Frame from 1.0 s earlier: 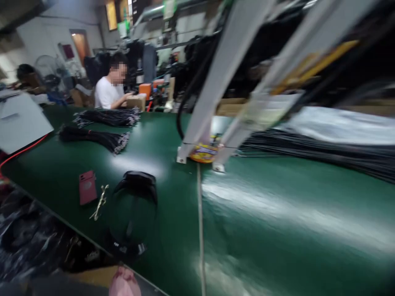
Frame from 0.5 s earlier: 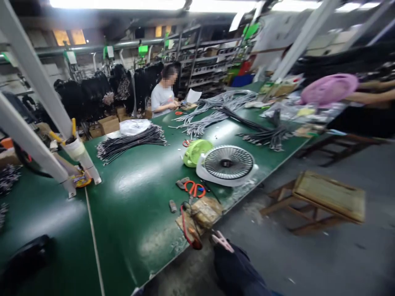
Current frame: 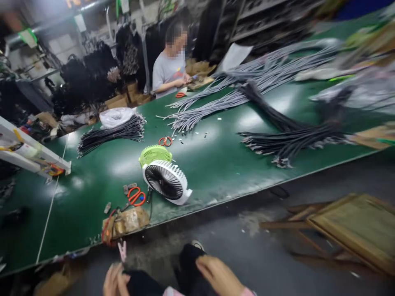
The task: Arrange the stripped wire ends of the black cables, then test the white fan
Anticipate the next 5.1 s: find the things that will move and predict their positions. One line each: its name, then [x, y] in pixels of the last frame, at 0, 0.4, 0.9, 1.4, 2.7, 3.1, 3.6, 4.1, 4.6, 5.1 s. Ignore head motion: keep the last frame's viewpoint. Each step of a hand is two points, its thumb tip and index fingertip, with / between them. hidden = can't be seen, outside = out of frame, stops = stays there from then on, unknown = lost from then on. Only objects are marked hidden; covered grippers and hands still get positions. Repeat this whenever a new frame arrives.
white desk fan: [167, 183] [162, 186] [161, 197] [157, 196] [150, 192] [150, 192] stops
black charging cable with plug: hidden hidden [174, 189] [175, 193] [167, 191] [167, 191] [166, 187] [169, 189] stops
left hand: [138, 264]/[131, 250] [192, 206]/[174, 202] [185, 209]/[176, 212] [180, 212]/[168, 214] [176, 208]/[168, 211] [175, 207]/[167, 210] [175, 209]/[168, 211] [175, 209]/[169, 211] [177, 208]/[168, 209] [179, 207]/[171, 208]
right hand: [208, 247]/[206, 260] [194, 202]/[180, 196] [178, 191]/[173, 189] [176, 193]/[179, 197] [168, 191]/[170, 192] [168, 191]/[169, 193] [171, 189]/[165, 193] [169, 190]/[167, 192] stops

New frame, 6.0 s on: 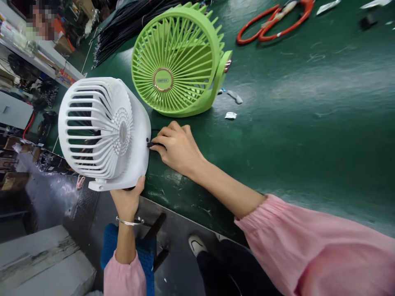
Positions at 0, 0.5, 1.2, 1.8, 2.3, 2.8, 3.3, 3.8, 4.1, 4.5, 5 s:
white desk fan: [105, 133] [100, 134] [97, 135] [99, 134] [99, 133] [100, 134] [103, 134] [116, 128] [116, 129] [116, 129] [111, 126]
left hand: [142, 174]/[127, 165] [142, 174]/[121, 161] [140, 174]/[123, 161] [143, 172]/[127, 163] [142, 173]/[123, 160] [142, 172]/[122, 160] [137, 170]/[123, 164] [141, 167]/[126, 162] [140, 169]/[126, 162] [141, 169]/[128, 164] [142, 164]/[125, 158]
right hand: [151, 145]/[151, 148] [149, 145]/[151, 151] [152, 144]/[151, 149] [154, 143]/[152, 146] [152, 144]/[152, 149] [154, 146]/[150, 145] [157, 145]/[153, 149] [160, 145]/[156, 144] [169, 142]/[159, 129] [157, 143]/[152, 143] [152, 143]/[148, 141]

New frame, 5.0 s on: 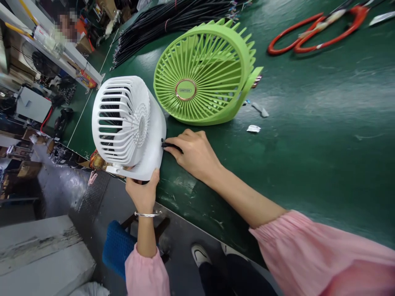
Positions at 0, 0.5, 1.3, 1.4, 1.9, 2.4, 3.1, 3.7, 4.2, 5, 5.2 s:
white desk fan: [128, 127] [129, 127] [127, 130] [131, 132] [129, 132] [132, 131] [134, 129] [133, 129] [133, 129] [126, 129] [122, 132]
right hand: [167, 147]/[163, 144] [167, 145]/[164, 145] [170, 145]/[166, 150] [174, 146]/[167, 150] [173, 143]/[167, 146] [173, 141]/[168, 144] [173, 147]/[167, 151] [171, 150]/[166, 158] [171, 150]/[167, 160] [172, 149]/[166, 145] [170, 149]/[170, 148]

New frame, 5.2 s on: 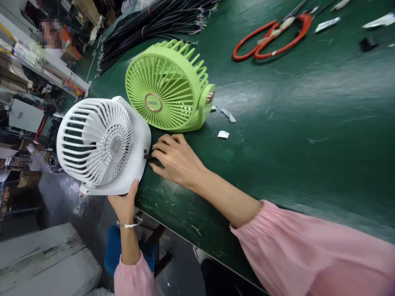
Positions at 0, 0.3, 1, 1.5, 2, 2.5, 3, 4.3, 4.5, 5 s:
white desk fan: [104, 146] [100, 149] [100, 151] [101, 148] [106, 167] [101, 166] [98, 163] [102, 158] [97, 150] [97, 148]
black charging cable with plug: [153, 160] [147, 156] [147, 156] [147, 149] [148, 153] [145, 156] [143, 158] [146, 156] stops
left hand: [135, 178]/[121, 172] [137, 179]/[120, 172] [137, 180]/[116, 169] [148, 174]/[129, 170] [152, 181]/[132, 182] [145, 186]/[124, 177] [138, 188]/[127, 182] [136, 187]/[124, 178] [130, 184]/[114, 170] [124, 181]/[111, 169]
right hand: [150, 159]/[151, 158] [150, 157]/[151, 159] [149, 156]/[150, 162] [151, 149]/[149, 150] [151, 153]/[151, 158] [148, 152]/[148, 160] [148, 158]/[149, 163] [153, 156]/[150, 162] [151, 154]/[148, 160] [150, 154]/[144, 161]

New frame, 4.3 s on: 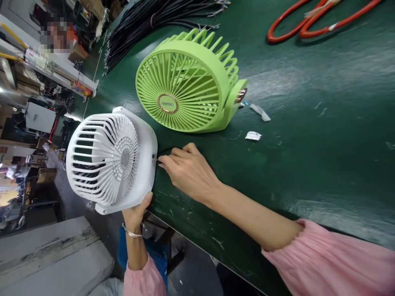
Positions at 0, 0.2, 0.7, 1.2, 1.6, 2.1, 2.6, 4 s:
white desk fan: [112, 160] [107, 153] [107, 152] [107, 152] [109, 152] [112, 157] [109, 156] [114, 163]
left hand: [148, 192]/[135, 181] [142, 189]/[124, 173] [136, 186]/[122, 173] [138, 186]/[121, 171] [143, 188]/[126, 173] [147, 191]/[132, 178] [145, 192]/[118, 177] [153, 194]/[138, 184]

